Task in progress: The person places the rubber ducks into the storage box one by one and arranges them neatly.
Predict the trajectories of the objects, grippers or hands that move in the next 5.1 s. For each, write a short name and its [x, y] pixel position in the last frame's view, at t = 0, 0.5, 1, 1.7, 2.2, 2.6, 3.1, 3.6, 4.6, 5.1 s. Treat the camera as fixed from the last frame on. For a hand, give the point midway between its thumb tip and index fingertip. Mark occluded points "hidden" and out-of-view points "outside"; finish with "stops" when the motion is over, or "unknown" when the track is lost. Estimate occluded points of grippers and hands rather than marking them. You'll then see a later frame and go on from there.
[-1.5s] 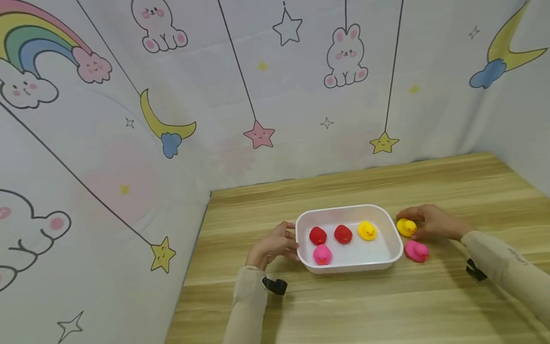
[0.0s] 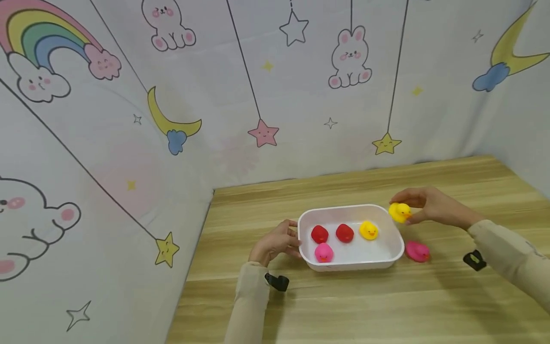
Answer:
yellow rubber duck: [399, 212] [377, 215] [357, 225] [349, 246] [350, 252] stops
pink rubber duck: [418, 251] [418, 251] [418, 251] [418, 251] [418, 251] [418, 251] [418, 251] [418, 251] [417, 251] [427, 241]
right hand: [389, 212] [368, 216] [348, 227] [340, 249] [344, 253] [342, 251] [364, 229] [394, 222] [406, 247] [415, 237]

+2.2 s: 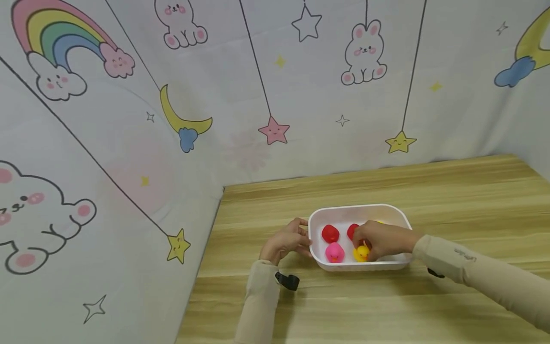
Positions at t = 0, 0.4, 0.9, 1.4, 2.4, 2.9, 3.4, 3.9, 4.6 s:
pink rubber duck: [433, 254] [433, 254] [433, 254] [433, 254] [433, 254] [444, 243] [438, 227] [419, 220] [390, 235]
right hand: [355, 254] [353, 252] [377, 230] [409, 223] [421, 249] [431, 239] [424, 223] [407, 217] [380, 235]

